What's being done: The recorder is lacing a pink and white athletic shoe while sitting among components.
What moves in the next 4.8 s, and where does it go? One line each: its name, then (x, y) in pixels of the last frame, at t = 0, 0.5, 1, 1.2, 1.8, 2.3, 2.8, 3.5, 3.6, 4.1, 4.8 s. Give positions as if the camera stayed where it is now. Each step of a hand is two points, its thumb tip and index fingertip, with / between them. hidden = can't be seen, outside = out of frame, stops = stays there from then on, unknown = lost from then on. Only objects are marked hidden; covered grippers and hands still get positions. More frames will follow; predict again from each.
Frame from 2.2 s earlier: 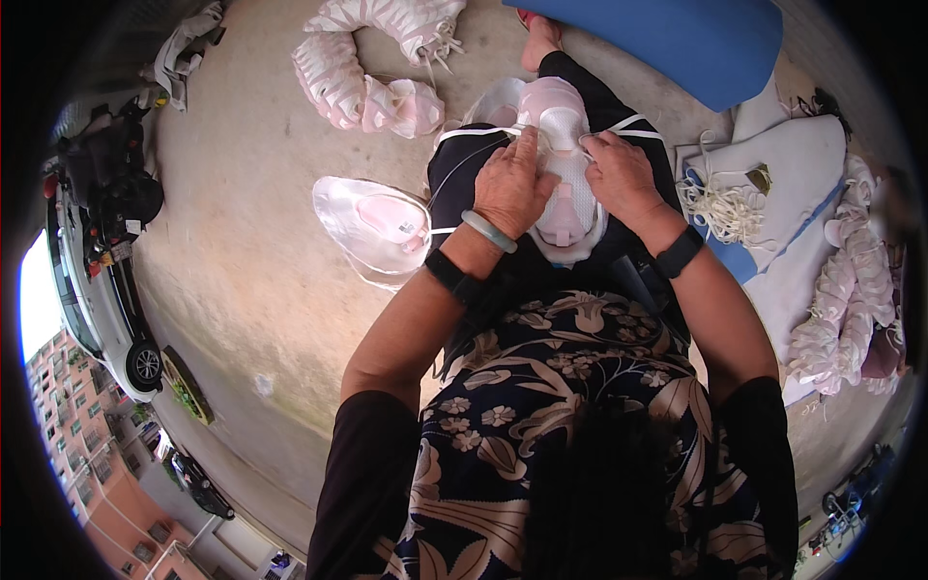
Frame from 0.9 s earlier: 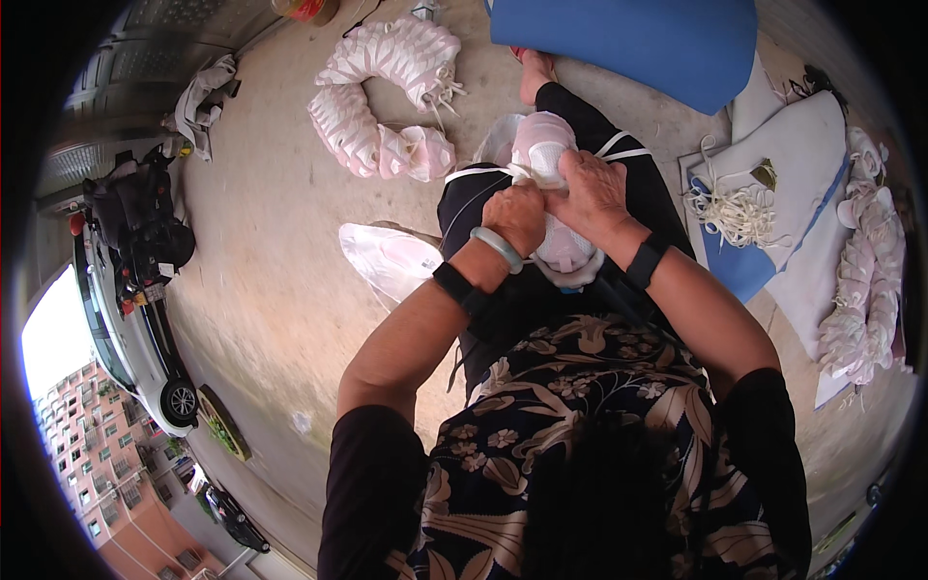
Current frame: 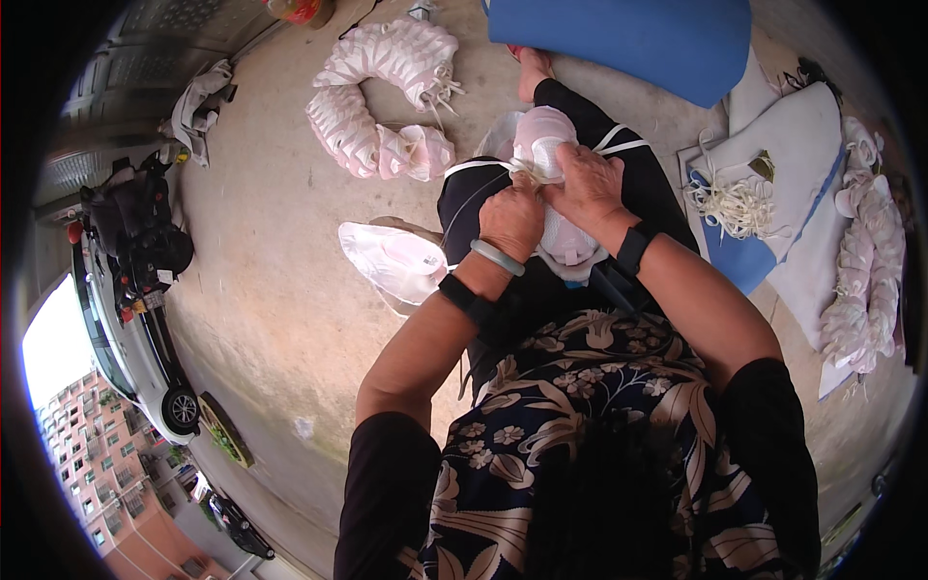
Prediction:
white flat shoelace: (536, 175) (537, 177) (545, 177) (577, 195) (581, 200) (560, 198) (569, 208) (571, 203) (572, 192) (581, 170) (581, 165)
left hand: (532, 194)/(524, 187) (532, 194)/(529, 190) (537, 194)/(526, 181) (543, 200)/(526, 168) (543, 184)/(543, 175) (526, 166)/(527, 152) (536, 176)/(537, 164) (556, 190)/(530, 147) (558, 194)/(533, 149) (571, 187)/(565, 183) (590, 200)/(581, 188)
right hand: (551, 188)/(563, 161) (552, 188)/(556, 167) (567, 204)/(571, 207) (715, 272)/(728, 281) (674, 236)/(669, 216) (630, 257)/(632, 253) (724, 368)/(722, 367) (574, 203)/(568, 156) (581, 200)/(573, 159) (597, 189)/(585, 174) (596, 186)/(585, 167)

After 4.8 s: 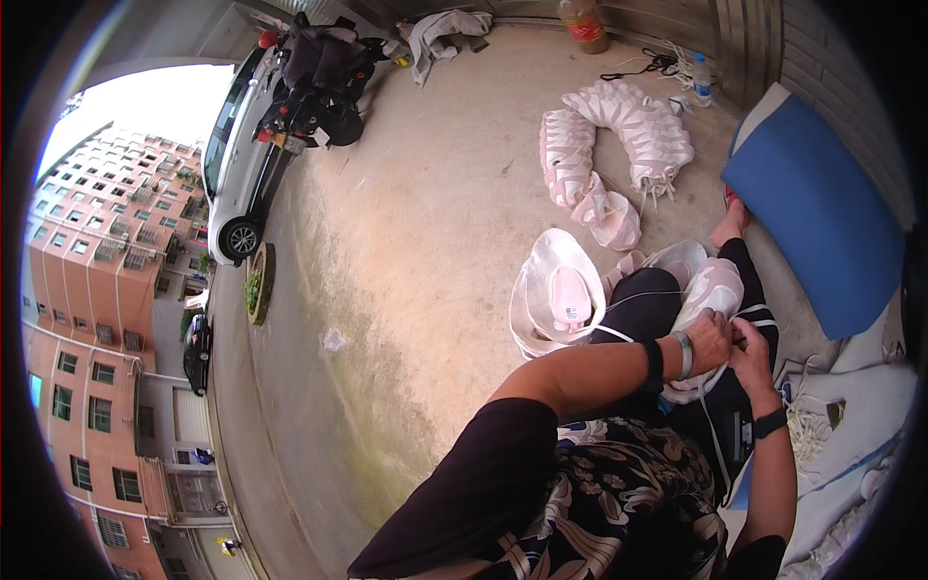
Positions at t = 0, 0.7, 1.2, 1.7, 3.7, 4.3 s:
white flat shoelace: (729, 322) (669, 320) (674, 319) (694, 326) (703, 329) (702, 344)
left hand: (718, 351)/(719, 338) (439, 305)/(443, 316) (393, 277)/(403, 296) (417, 282)/(434, 292) (675, 355)/(667, 351) (655, 395)/(656, 390)
right hand: (727, 344)/(730, 325) (734, 327)/(732, 326) (737, 320)/(736, 314) (746, 313)/(740, 314) (725, 324)/(722, 324) (725, 330)/(719, 329)

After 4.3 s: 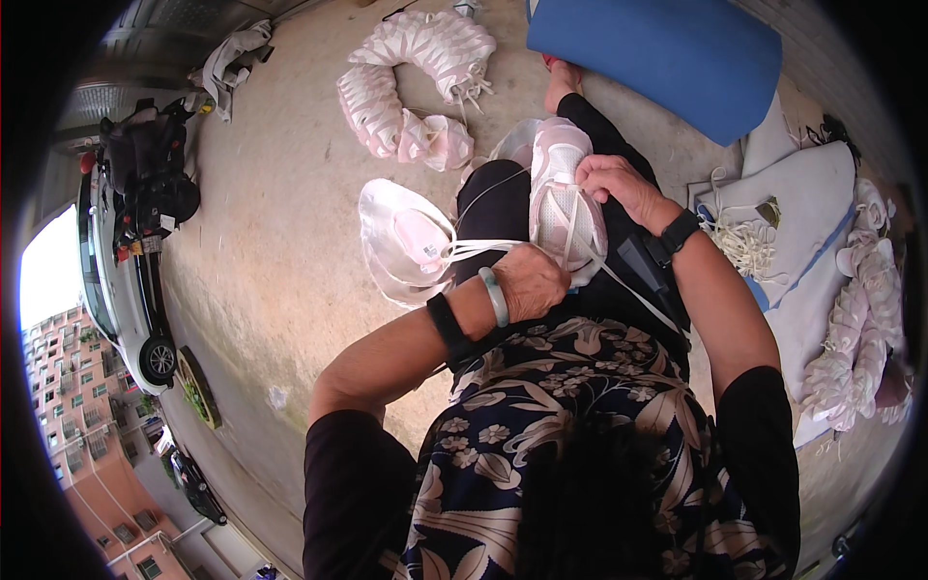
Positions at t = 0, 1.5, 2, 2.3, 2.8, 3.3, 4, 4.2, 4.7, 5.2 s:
white flat shoelace: (570, 212) (598, 182) (592, 167) (592, 166) (582, 174) (615, 247) (599, 262) (606, 262) (614, 242) (611, 232)
left hand: (549, 286)/(547, 281) (484, 134)/(494, 128) (581, 155)/(591, 158) (590, 170)/(601, 171) (610, 172)/(605, 120) (583, 271)/(581, 272) (618, 304)/(607, 324) (629, 311)/(620, 329) (636, 313)/(631, 325) (652, 319)/(644, 317)

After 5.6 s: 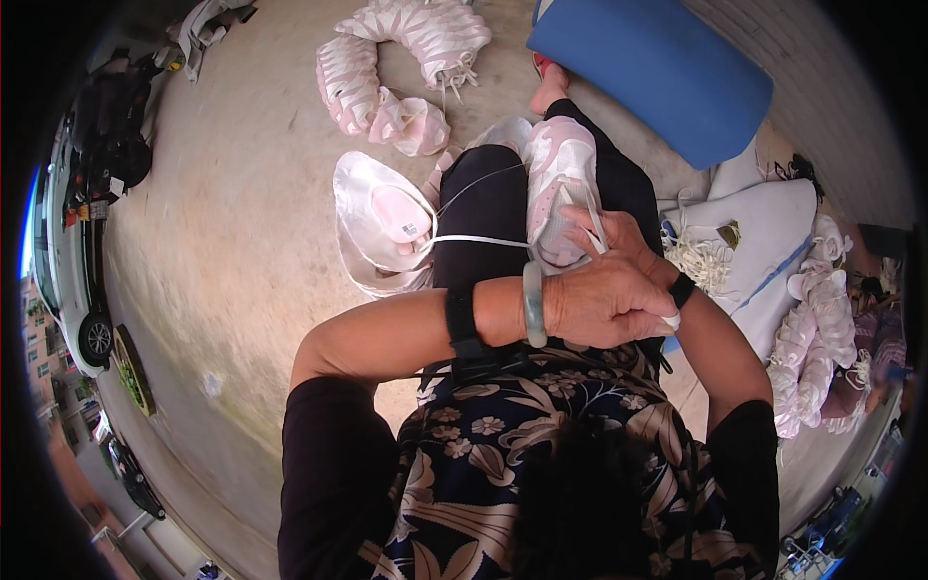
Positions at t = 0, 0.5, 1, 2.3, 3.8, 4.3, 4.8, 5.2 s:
white flat shoelace: (596, 225) (564, 198) (559, 194) (550, 202) (553, 190) (548, 192) (546, 188) (540, 179)
left hand: (655, 333)/(662, 325) (441, 214)/(455, 224) (527, 208)/(530, 181) (316, 207)/(319, 222) (528, 186)/(532, 197) (531, 196)/(534, 202) (523, 185)/(522, 194) (517, 181)/(514, 188)
right hand: (579, 236)/(571, 207) (704, 265)/(707, 265) (611, 225)/(605, 203) (737, 258)/(733, 255) (585, 190)/(587, 192) (580, 194)/(587, 195) (584, 210)/(577, 198) (572, 203)/(562, 179)

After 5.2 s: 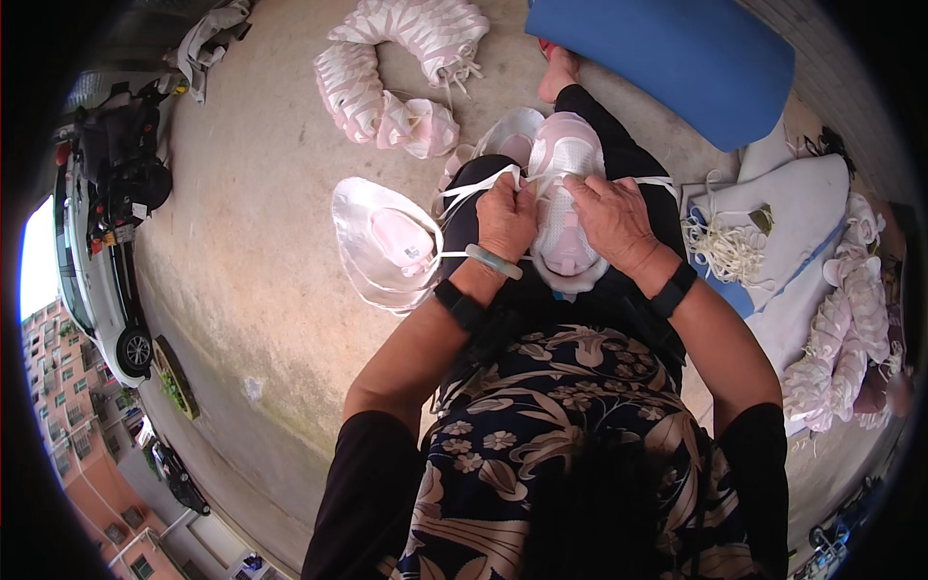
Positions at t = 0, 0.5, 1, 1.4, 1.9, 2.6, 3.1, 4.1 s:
white flat shoelace: (552, 178) (552, 179) (554, 177) (551, 182) (548, 183) (560, 196) (580, 202) (572, 205)
left hand: (524, 186)/(522, 193) (527, 184)/(520, 187) (538, 181)/(528, 178) (554, 217)/(551, 186) (535, 210)/(532, 203) (535, 210)/(541, 185) (537, 200)/(527, 181) (543, 177)/(549, 178)

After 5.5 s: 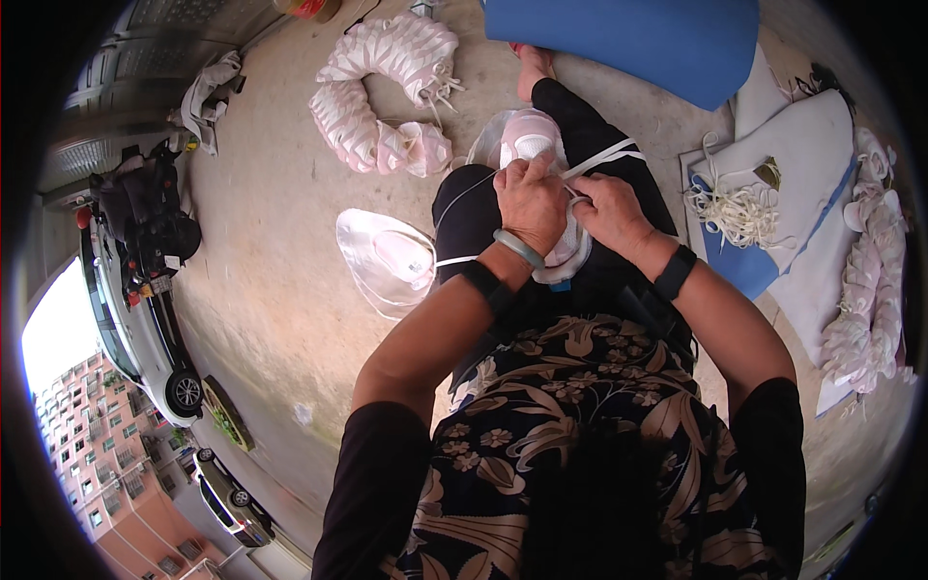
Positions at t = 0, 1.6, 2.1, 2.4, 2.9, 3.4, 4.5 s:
white flat shoelace: (573, 177) (545, 198) (543, 194) (544, 192) (543, 195) (547, 192) (551, 200)
left hand: (558, 195)/(557, 186) (514, 223)/(513, 202) (516, 213)/(515, 196) (532, 211)/(522, 206) (497, 223)/(487, 224) (490, 229)/(486, 215) (365, 263)/(371, 267)
right hand: (579, 201)/(577, 192) (565, 187)/(566, 179) (563, 192)/(570, 187) (556, 188)/(571, 188) (558, 180)/(569, 177) (607, 207)/(616, 206) (766, 236)/(766, 242)

